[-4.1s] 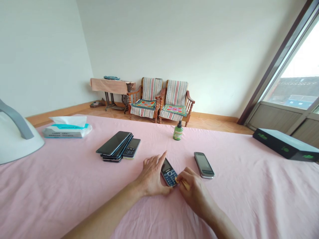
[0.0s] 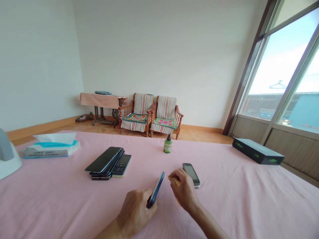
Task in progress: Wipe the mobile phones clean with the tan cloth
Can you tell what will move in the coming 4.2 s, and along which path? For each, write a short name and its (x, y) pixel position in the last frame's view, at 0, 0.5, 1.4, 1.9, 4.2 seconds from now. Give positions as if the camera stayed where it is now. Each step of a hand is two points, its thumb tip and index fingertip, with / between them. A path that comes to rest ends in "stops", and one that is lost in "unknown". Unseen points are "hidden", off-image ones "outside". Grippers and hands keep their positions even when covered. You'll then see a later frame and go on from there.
tan cloth: (176, 181) (165, 181) (166, 186) (170, 177) (168, 176)
left hand: (152, 200)/(151, 207) (152, 201)/(152, 206) (152, 196)/(154, 199) (151, 196)/(154, 198) unknown
right hand: (174, 179)/(170, 180) (164, 179)/(159, 181) (162, 183)/(158, 185) (167, 174)/(163, 174) (168, 176)/(162, 175)

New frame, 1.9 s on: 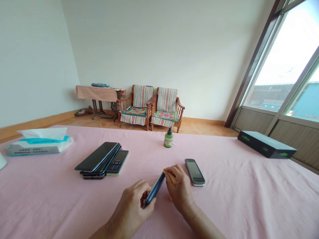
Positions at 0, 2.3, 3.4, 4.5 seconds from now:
tan cloth: (171, 177) (168, 175) (156, 193) (172, 190)
right hand: (167, 174)/(163, 173) (168, 175)/(162, 174) (156, 194)/(150, 198) (171, 174)/(166, 175)

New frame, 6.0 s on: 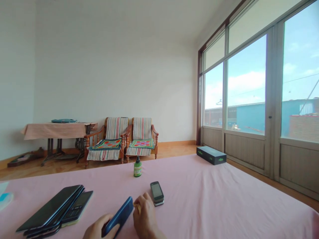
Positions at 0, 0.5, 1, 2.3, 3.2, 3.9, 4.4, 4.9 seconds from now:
tan cloth: (137, 208) (139, 213) (136, 214) (141, 222) (134, 210) (109, 234) (114, 236) (113, 227)
right hand: (141, 211)/(134, 206) (142, 218)/(135, 212) (133, 211)/(132, 214) (137, 203)/(138, 209) (129, 211)/(123, 213) (114, 234)/outside (116, 232)/(105, 236) (118, 231)/(108, 236)

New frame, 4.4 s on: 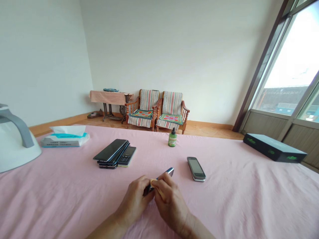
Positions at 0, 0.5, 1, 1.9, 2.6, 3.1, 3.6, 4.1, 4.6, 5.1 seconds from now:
dark blue keypad phone: (160, 179) (158, 182) (158, 182) (151, 181) (154, 181) (155, 180) (155, 181) (160, 182) (161, 185) (160, 185)
tan cloth: (159, 190) (157, 182) (175, 176) (174, 183) (160, 182) (161, 181) (159, 183) (173, 182) (168, 184) (166, 178)
left hand: (156, 188)/(155, 193) (155, 189)/(156, 194) (155, 190)/(157, 193) (154, 182)/(156, 175) (155, 184)/(159, 175) (155, 184)/(159, 175) (155, 187)/(160, 179) (149, 197)/(161, 183) (156, 190)/(158, 177) (159, 204)/(163, 186)
right hand: (159, 187)/(151, 187) (161, 187)/(153, 188) (173, 173)/(167, 171) (172, 178)/(166, 172) (166, 189)/(157, 183) (164, 192)/(155, 186) (166, 189)/(158, 184) (171, 181)/(165, 180) (169, 185)/(162, 184) (168, 178)/(162, 180)

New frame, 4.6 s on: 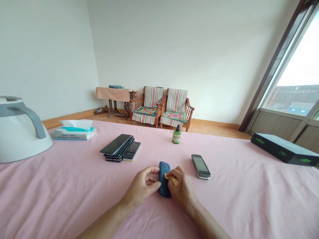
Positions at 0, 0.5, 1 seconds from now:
tan cloth: (172, 179) (170, 174) (168, 168)
left hand: (160, 184)/(162, 172) (162, 197)/(167, 181) (162, 196)/(167, 181)
right hand: (173, 180)/(166, 179) (172, 174)/(165, 175) (170, 169)/(166, 172)

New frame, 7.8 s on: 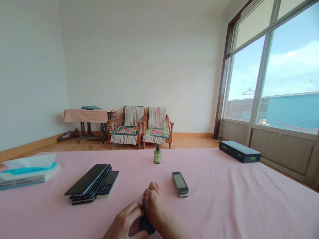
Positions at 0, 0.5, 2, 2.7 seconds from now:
tan cloth: hidden (157, 191) (149, 194) (160, 188)
right hand: (148, 197)/(143, 201) (158, 190)/(153, 193) (153, 194)/(146, 197) (159, 188)/(154, 189)

